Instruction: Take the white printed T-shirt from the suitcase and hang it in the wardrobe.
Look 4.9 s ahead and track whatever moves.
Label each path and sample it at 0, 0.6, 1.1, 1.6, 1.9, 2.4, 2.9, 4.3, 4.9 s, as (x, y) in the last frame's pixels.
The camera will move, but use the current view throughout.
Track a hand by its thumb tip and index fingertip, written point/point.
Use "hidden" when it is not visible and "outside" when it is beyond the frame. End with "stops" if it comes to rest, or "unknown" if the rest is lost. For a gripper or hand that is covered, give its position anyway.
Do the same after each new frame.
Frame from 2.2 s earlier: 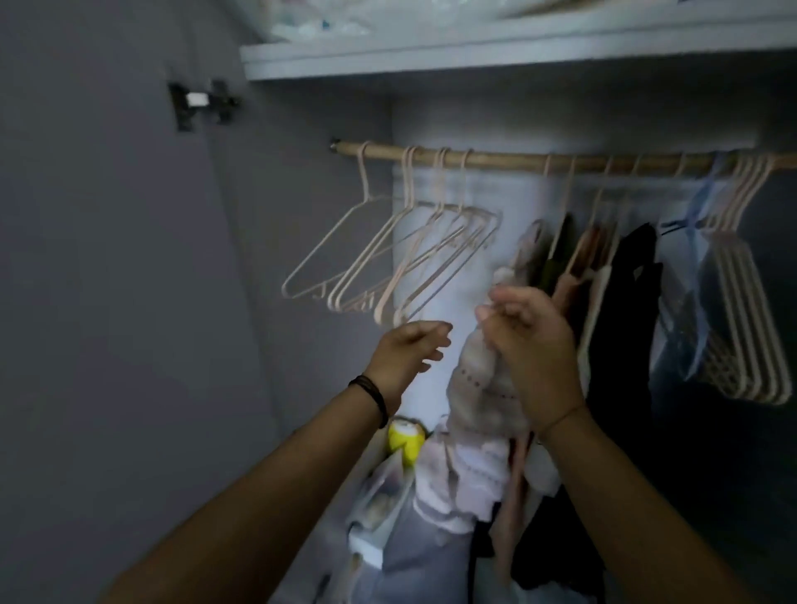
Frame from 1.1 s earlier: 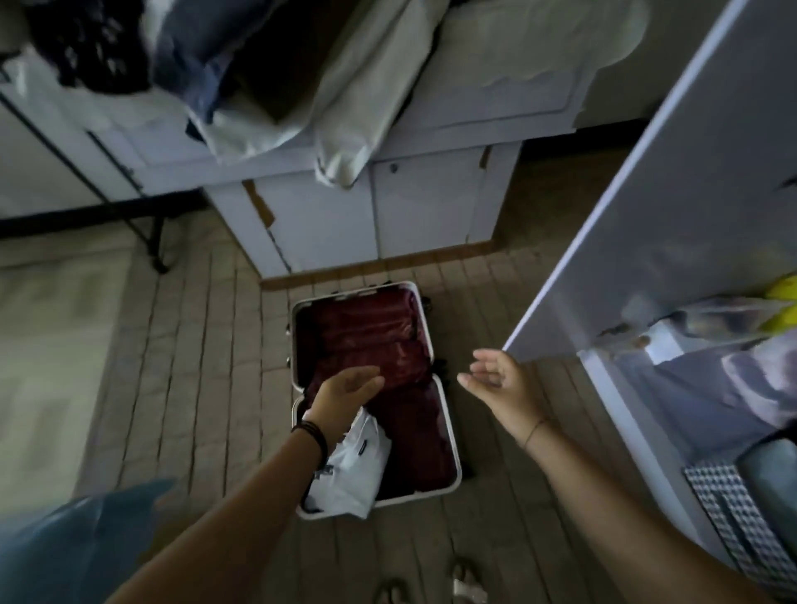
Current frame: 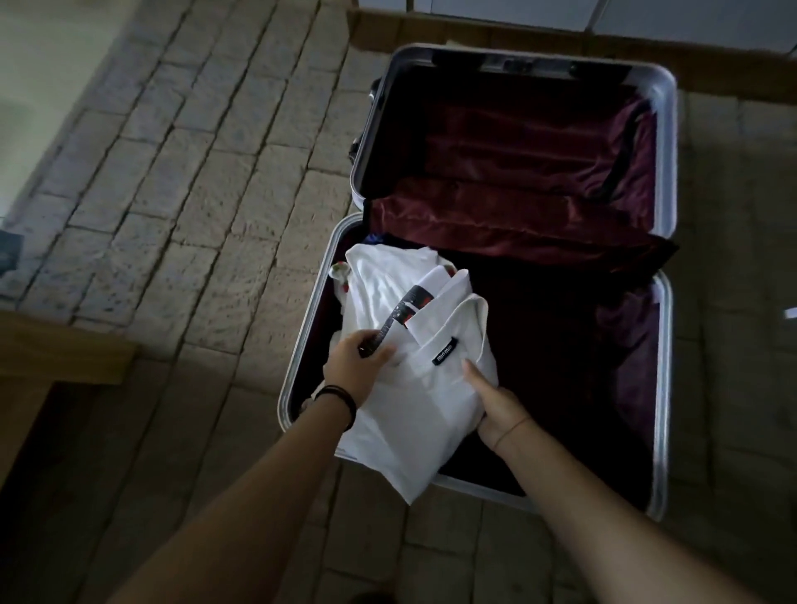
white T-shirt with cat print: (411, 367) (511, 5) hidden hidden hidden hidden hidden hidden hidden
left hand: (393, 345)/(385, 342) outside unknown
right hand: (457, 364)/(449, 367) outside unknown

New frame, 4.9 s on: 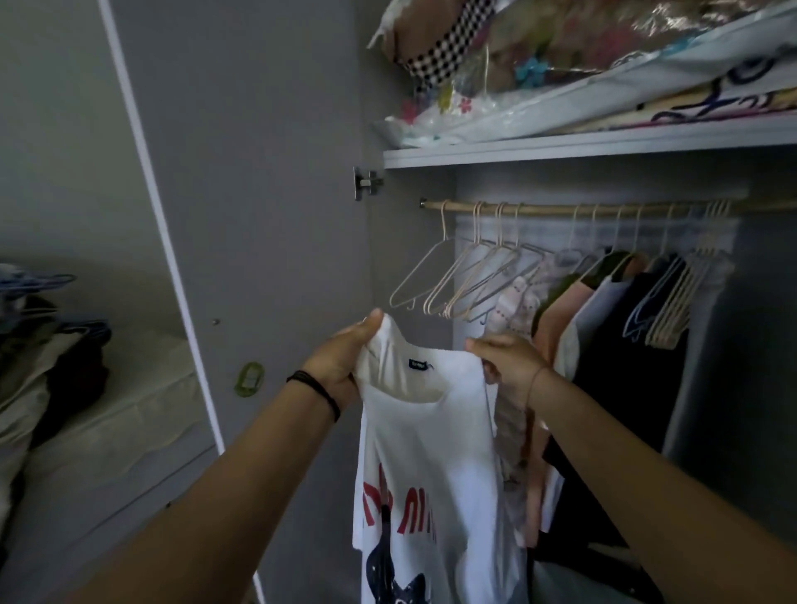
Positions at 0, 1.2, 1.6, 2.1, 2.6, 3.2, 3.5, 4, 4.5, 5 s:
white T-shirt with cat print: (426, 486) (433, 356) (433, 368) (429, 396) (461, 420) (489, 415) (491, 411) (497, 426) (511, 423) (496, 417)
pale pink plastic hanger: (511, 276) (513, 264) (498, 281) (509, 328) (525, 337) (498, 297) (512, 334) (520, 339) (530, 344) (503, 322)
left hand: (383, 312)/(395, 327) (421, 279)/(428, 288) (420, 279)/(428, 288) (422, 294)/(427, 301) (457, 311)/(462, 318) (459, 305)/(471, 311) (420, 310)/(431, 315) (404, 312)/(403, 326) (430, 310)/(424, 331) (446, 318)/(439, 339)
right hand: (464, 341)/(471, 354) (512, 253)/(506, 242) (493, 271)/(488, 260) (508, 304)/(505, 316) (556, 319)/(544, 334) (540, 303)/(530, 310) (535, 340)/(535, 348) (539, 343)/(547, 356) (523, 340)/(524, 351) (489, 312)/(487, 322)

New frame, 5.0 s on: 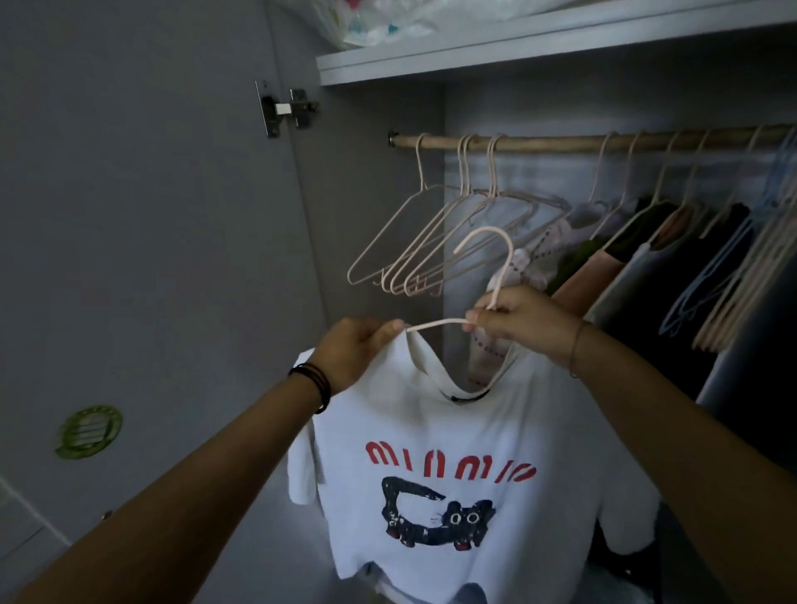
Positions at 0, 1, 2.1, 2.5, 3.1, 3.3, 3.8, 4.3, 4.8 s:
white T-shirt with cat print: (467, 473) (472, 460) (545, 465) (550, 457) (440, 442) (409, 409) (438, 346) (508, 321) (547, 360)
pale pink plastic hanger: (479, 336) (463, 295) (470, 300) (514, 295) (461, 277) (447, 249) (503, 220) (545, 201) (611, 219)
left hand: (400, 319)/(392, 349) (357, 309)/(363, 324) (529, 337)/(547, 357) (575, 324)/(564, 363) (470, 283)/(490, 301) (451, 263)/(469, 277) (496, 231)/(515, 240) (545, 212)/(558, 214) (614, 240)/(629, 244)
right hand: (465, 310)/(461, 325) (592, 322)/(607, 356) unknown

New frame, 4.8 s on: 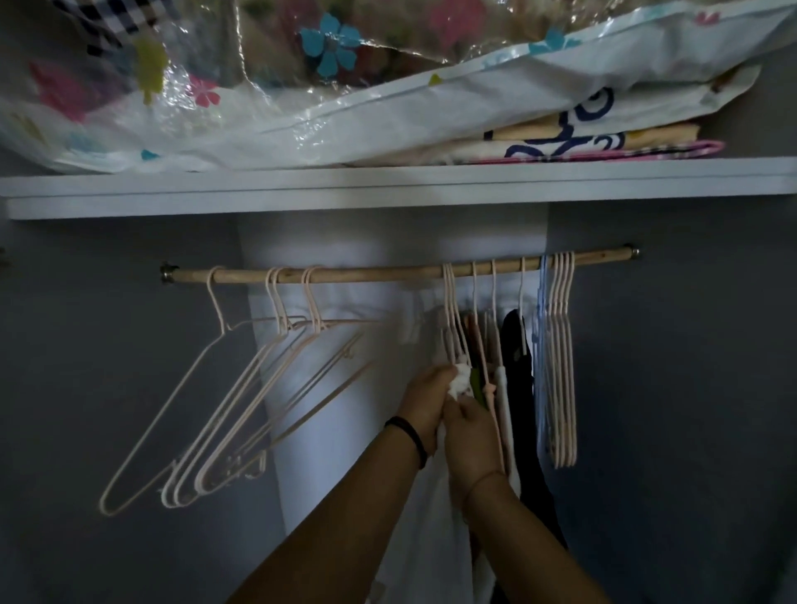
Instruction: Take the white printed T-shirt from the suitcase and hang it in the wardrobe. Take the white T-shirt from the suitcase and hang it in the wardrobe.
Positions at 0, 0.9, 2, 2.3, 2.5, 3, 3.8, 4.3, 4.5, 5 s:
white T-shirt with cat print: (433, 529) (511, 512) hidden hidden hidden hidden hidden hidden hidden hidden
pale pink plastic hanger: (448, 349) (494, 342) hidden hidden hidden hidden hidden hidden hidden hidden
left hand: (457, 370)/(468, 369) (486, 370)/(490, 369) outside unknown
right hand: (448, 394)/(436, 395) (493, 392)/(474, 403) outside unknown

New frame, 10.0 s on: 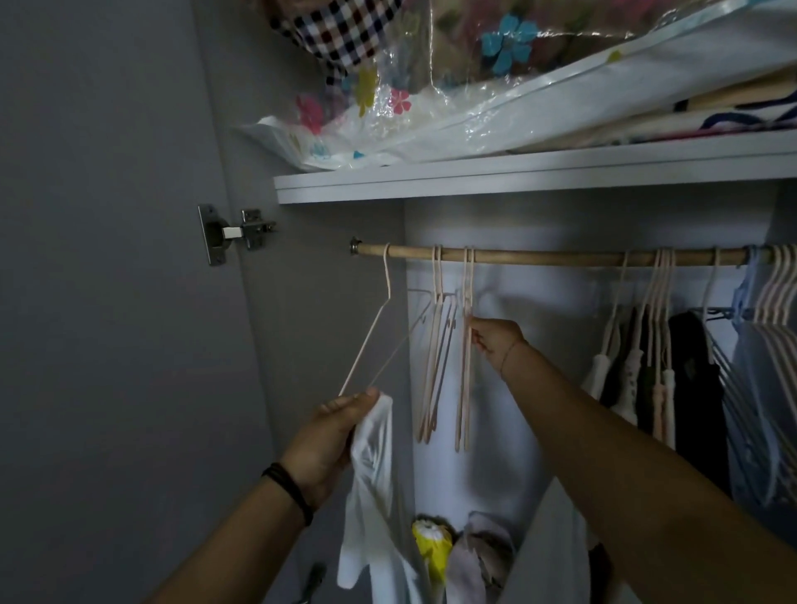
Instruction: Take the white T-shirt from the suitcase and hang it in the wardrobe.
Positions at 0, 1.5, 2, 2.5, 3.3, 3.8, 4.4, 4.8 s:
plain white T-shirt: (374, 511) outside outside outside outside outside outside outside
pale pink plastic hanger: (466, 355) outside (506, 576) (607, 595) outside outside outside outside
left hand: (373, 396)/(387, 401) outside outside outside outside/(349, 588) outside outside outside
right hand: (463, 319)/(467, 329) outside outside outside outside outside outside outside

